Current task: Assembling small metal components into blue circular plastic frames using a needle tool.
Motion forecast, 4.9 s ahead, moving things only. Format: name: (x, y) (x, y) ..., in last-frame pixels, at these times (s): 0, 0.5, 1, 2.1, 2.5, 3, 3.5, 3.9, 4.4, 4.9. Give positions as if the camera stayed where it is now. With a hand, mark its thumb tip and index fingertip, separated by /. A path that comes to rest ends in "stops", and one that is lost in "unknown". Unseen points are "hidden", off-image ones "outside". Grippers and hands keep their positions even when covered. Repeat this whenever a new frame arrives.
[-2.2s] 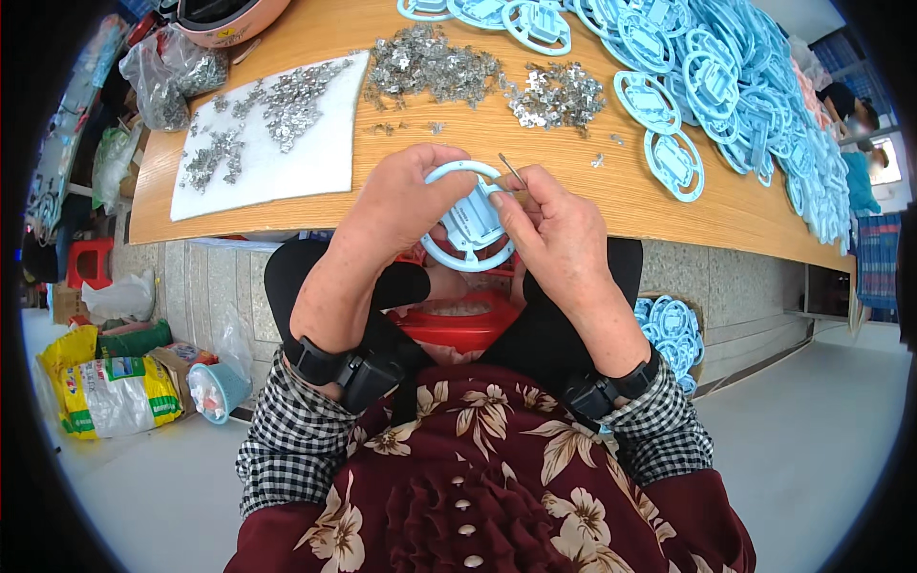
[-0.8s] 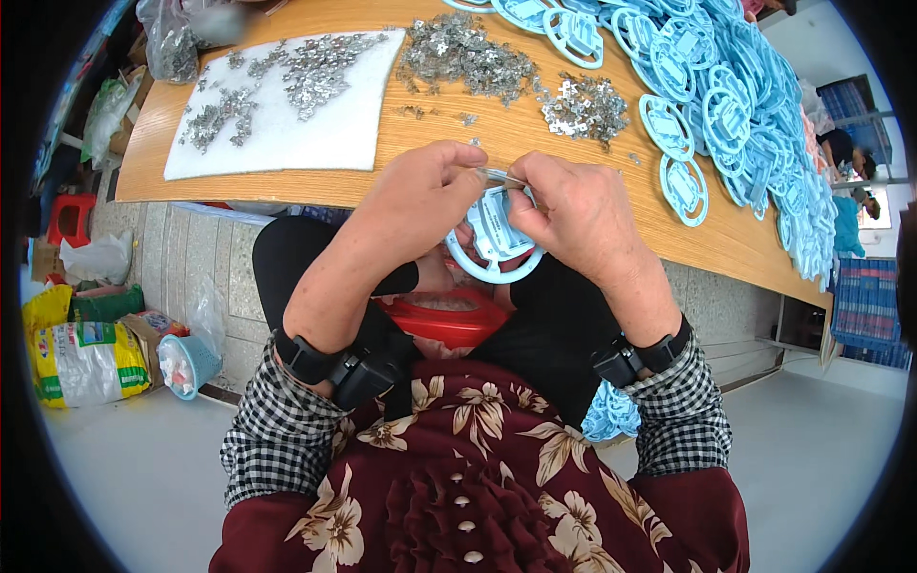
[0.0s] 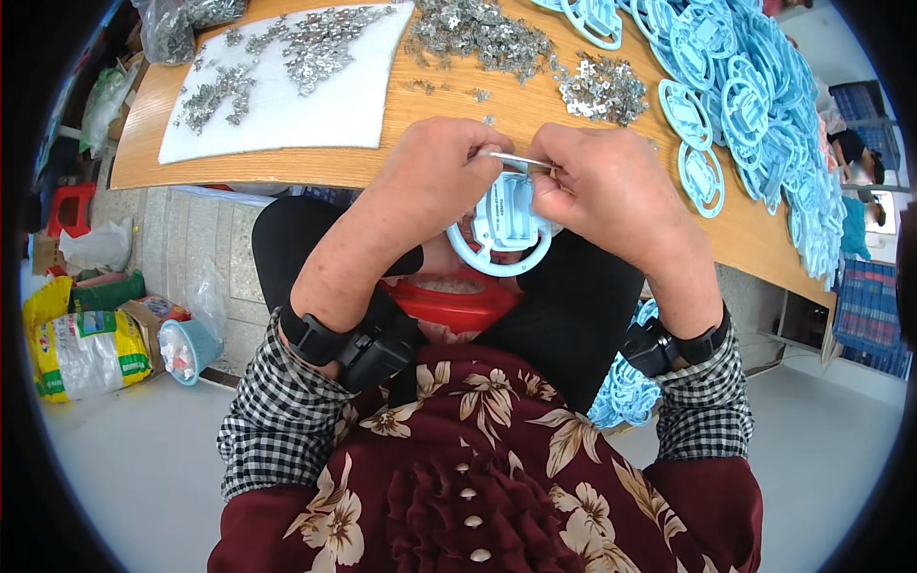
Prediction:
light blue circular plastic frame: (500, 218) (501, 215) (501, 214) (498, 210) (498, 208) (530, 228) (467, 195) (472, 197) (483, 207) (488, 212)
thin metal needle tool: (533, 163) (557, 160) (550, 160) (536, 187) (532, 181) (586, 176) (538, 206) (497, 217) (510, 236) (523, 257)
left hand: (497, 152)/(498, 155) (492, 150)/(498, 153) (503, 174)/(502, 153) (485, 159)/(498, 150) (483, 159)/(498, 152) (499, 188)/(521, 171) (490, 184)/(512, 147) (500, 182)/(529, 137) (514, 191)/(542, 136) (519, 191)/(548, 143)
right hand: (544, 178)/(554, 167) (539, 183)/(547, 174) (552, 192)/(549, 170) (570, 211)/(551, 186) (560, 205)/(546, 178) (581, 191)/(547, 186) (541, 217)/(536, 192) (508, 238)/(504, 212) (535, 226)/(530, 201) (535, 241)/(522, 195)

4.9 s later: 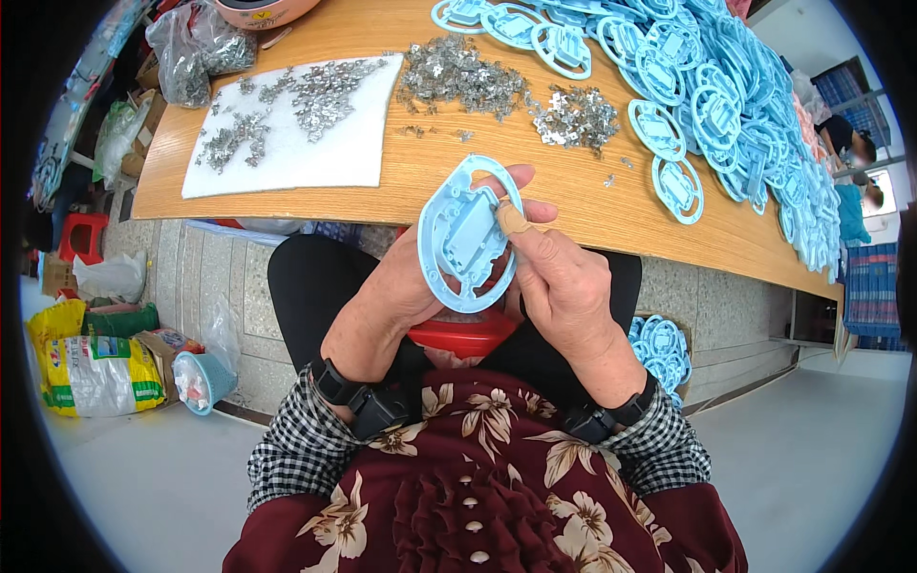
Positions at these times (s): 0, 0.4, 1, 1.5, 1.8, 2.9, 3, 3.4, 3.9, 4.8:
light blue circular plastic frame: (470, 233) (467, 226) (477, 265) (436, 251) (444, 242) (459, 244) stops
thin metal needle tool: (505, 271) (516, 287) (529, 238) (487, 147) (494, 159) (498, 207) (497, 209) (480, 236) (485, 235) (487, 227)
left hand: (489, 212)/(520, 171) (486, 212)/(516, 162) (467, 242)/(480, 221) (418, 204)/(440, 197) (442, 191)/(457, 195) (433, 191)/(459, 186) stops
right hand: (517, 259)/(499, 218) (469, 318)/(495, 253) (523, 254)/(516, 257) (489, 157)/(497, 146) (487, 175)/(496, 167) (491, 217)/(498, 206) (489, 220)/(495, 208) (497, 242)/(483, 217) (501, 241)/(482, 215) (493, 233)/(493, 221)

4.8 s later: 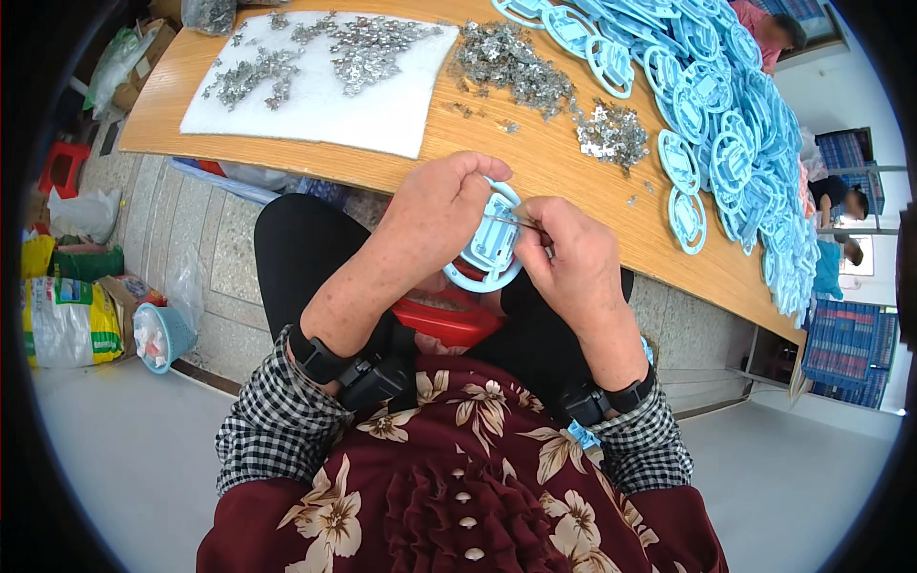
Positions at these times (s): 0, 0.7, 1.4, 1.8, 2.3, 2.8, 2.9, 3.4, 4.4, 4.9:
light blue circular plastic frame: (486, 235) (487, 235) (488, 230) (503, 250) (490, 253) (476, 256) (485, 260) (438, 265) (460, 259) (453, 265)
thin metal needle tool: (521, 223) (523, 242) (561, 226) (583, 217) (588, 217) (559, 209) (563, 214) (513, 108) (530, 149) (536, 120)
left hand: (473, 175)/(494, 176) (472, 174)/(492, 175) (471, 175)/(495, 172) (485, 207)/(510, 183) (484, 213)/(512, 208) (488, 212)/(514, 238) (490, 229)/(515, 243) (412, 240)/(442, 210) (436, 214)/(457, 200) (434, 210)/(459, 203)
right hand: (525, 230)/(530, 219) (524, 251)/(513, 215) (534, 240)/(530, 199) (552, 219)/(529, 227) (559, 220)/(529, 225) (508, 233)/(511, 210) (515, 239)/(517, 218) (499, 122)/(502, 107) (521, 157)/(520, 149) (520, 127)/(523, 112)

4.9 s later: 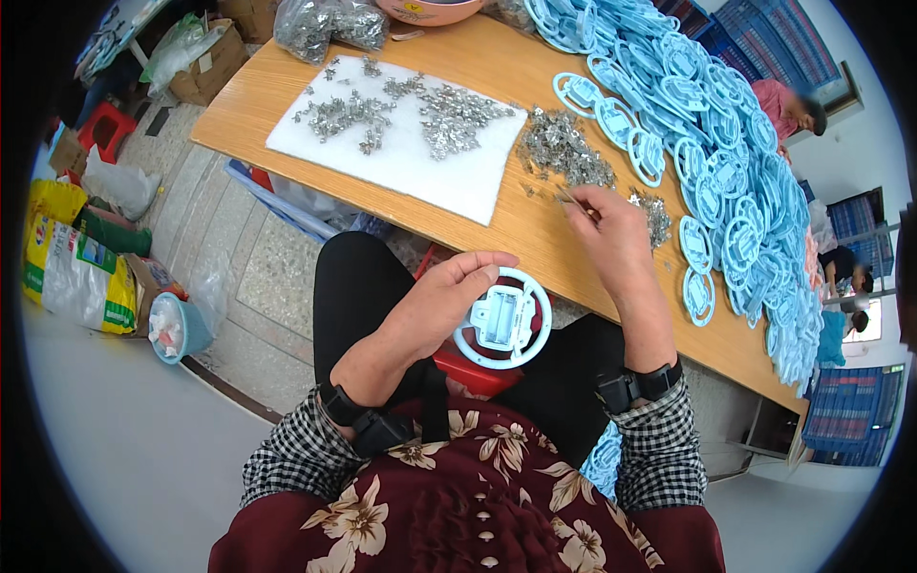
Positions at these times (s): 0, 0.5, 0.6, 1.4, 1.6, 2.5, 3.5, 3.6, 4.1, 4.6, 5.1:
light blue circular plastic frame: (502, 318) (470, 307) (467, 301) (469, 301) (463, 301) (477, 274) (487, 277) stops
thin metal needle tool: (582, 203) (490, 133) (494, 134) (485, 134) (482, 134) (518, 210) (507, 272) (511, 272) hidden hidden hidden
left hand: (493, 269)/(512, 267) (468, 252)/(489, 253) (462, 246)/(484, 248) (464, 244)/(485, 246) (461, 247)/(481, 245) (451, 234)/(474, 206) (469, 230)/(484, 205) (469, 230)/(483, 205) (470, 227)/(485, 209) stops
right hand: (569, 208)/(572, 195) (484, 146)/(491, 138) (488, 151)/(494, 144) (483, 144)/(483, 132) (486, 147)/(482, 134) (494, 227)/(495, 234) (511, 272)/(510, 255) (513, 275)/(511, 256) (532, 279)/(510, 248) (528, 271)/(513, 249) (531, 270)/(509, 247)

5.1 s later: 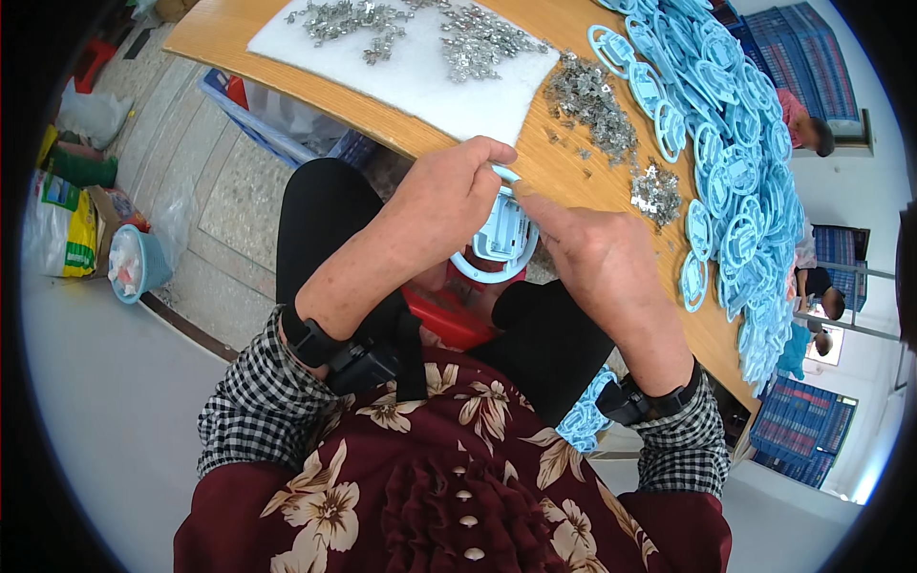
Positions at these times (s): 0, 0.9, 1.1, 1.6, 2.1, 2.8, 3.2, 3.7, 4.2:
light blue circular plastic frame: (494, 225) (486, 228) (501, 248) (556, 293) (541, 260) (536, 274) (593, 339) (605, 439) (526, 451)
thin metal needle tool: hidden (505, 193) (561, 201) (571, 225) (539, 232) (542, 245) (583, 295) (606, 442) hidden
left hand: (481, 167)/(502, 155) (469, 173)/(497, 158) (486, 185)/(516, 170) (537, 259)/(555, 232) (562, 257)/(583, 250) (566, 249)/(585, 230) (612, 319)/(624, 325) (585, 358)/(585, 350) (576, 354)/(572, 347)
right hand: (549, 228)/(529, 198) (544, 222)/(536, 207) (562, 234)/(559, 221) (605, 268)/(577, 256) (570, 263)/(572, 265) (583, 281)/(566, 287) (640, 341)/(614, 349) (616, 446)/(607, 453) (536, 458)/(534, 467)

